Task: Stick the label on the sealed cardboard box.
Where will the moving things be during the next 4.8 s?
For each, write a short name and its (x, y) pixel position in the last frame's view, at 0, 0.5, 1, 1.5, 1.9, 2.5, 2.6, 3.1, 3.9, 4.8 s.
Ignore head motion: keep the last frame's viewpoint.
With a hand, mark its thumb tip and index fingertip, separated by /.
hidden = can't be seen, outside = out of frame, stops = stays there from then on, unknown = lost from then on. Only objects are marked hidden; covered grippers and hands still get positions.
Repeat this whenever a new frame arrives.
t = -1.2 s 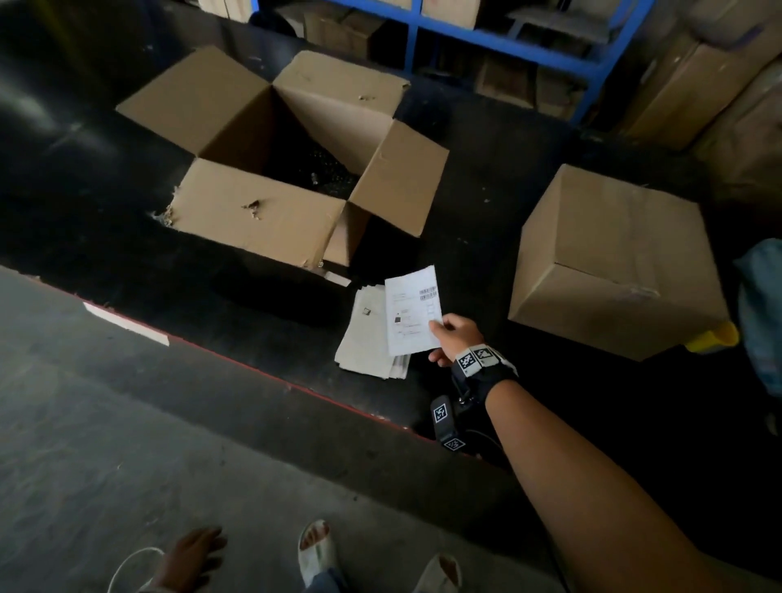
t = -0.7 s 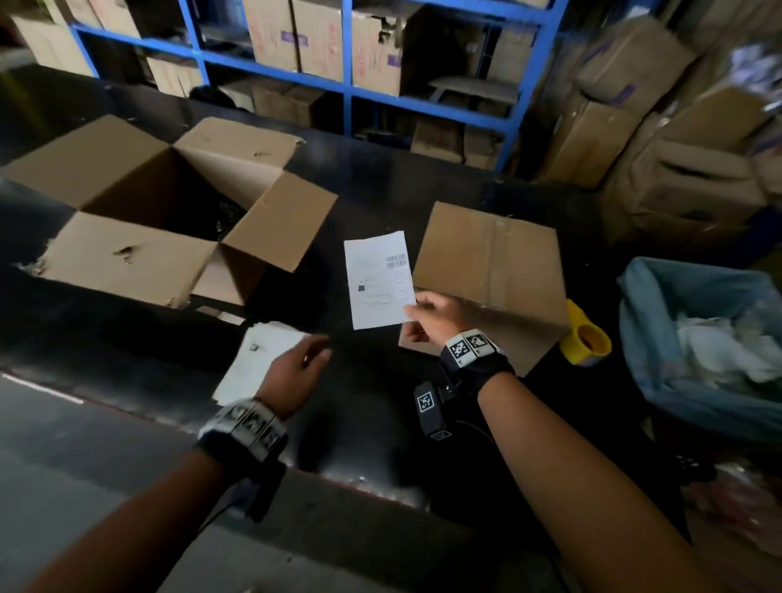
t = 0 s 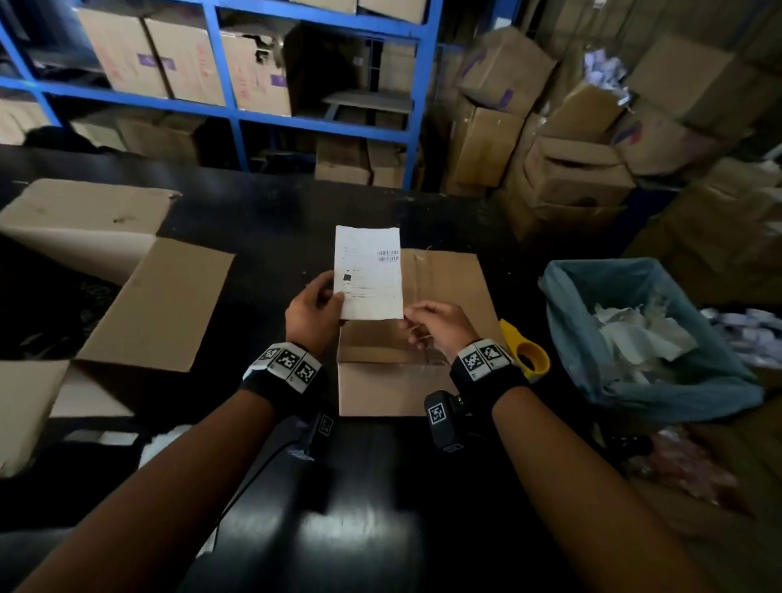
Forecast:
white shipping label: (368, 273) (361, 263) (340, 273) (330, 286) (334, 275) (356, 278) (359, 276) (372, 270) (444, 255) (473, 282)
white label backing paper: hidden hidden hidden hidden (348, 273) (371, 274) (378, 248) (447, 254) (623, 302) hidden
left hand: (340, 293)/(339, 274) (336, 279)/(333, 263) (337, 280)/(346, 285) (324, 279)/(336, 290) (317, 276)/(325, 283) (335, 273)/(339, 281) (329, 273)/(335, 281) (324, 272)/(330, 278) (435, 258)/(443, 266) (480, 281)/(475, 287)
right hand: (407, 313)/(402, 316) (394, 299)/(389, 302) (351, 282)/(346, 284) (331, 284)/(329, 286) (358, 273)/(356, 274) (380, 270)/(386, 264) (387, 266)/(390, 257) (486, 240)/(483, 237) (635, 304)/(631, 297) (473, 254)/(473, 278)

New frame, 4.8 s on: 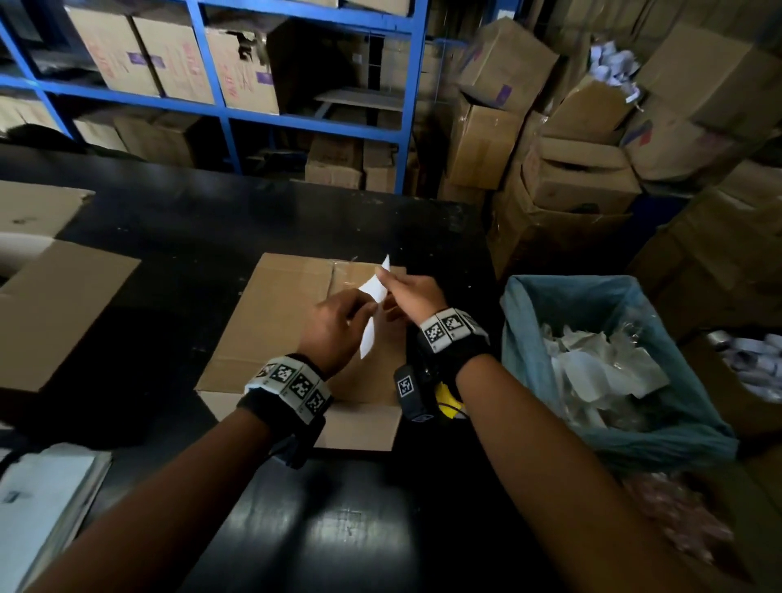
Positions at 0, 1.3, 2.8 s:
white shipping label: (373, 303) (276, 304) (276, 320)
left hand: (372, 304)/(371, 310) (242, 289)/(244, 297) (252, 308)/(237, 303)
right hand: (378, 271)/(381, 298) (306, 301)/(307, 302) (305, 316)/(310, 300)

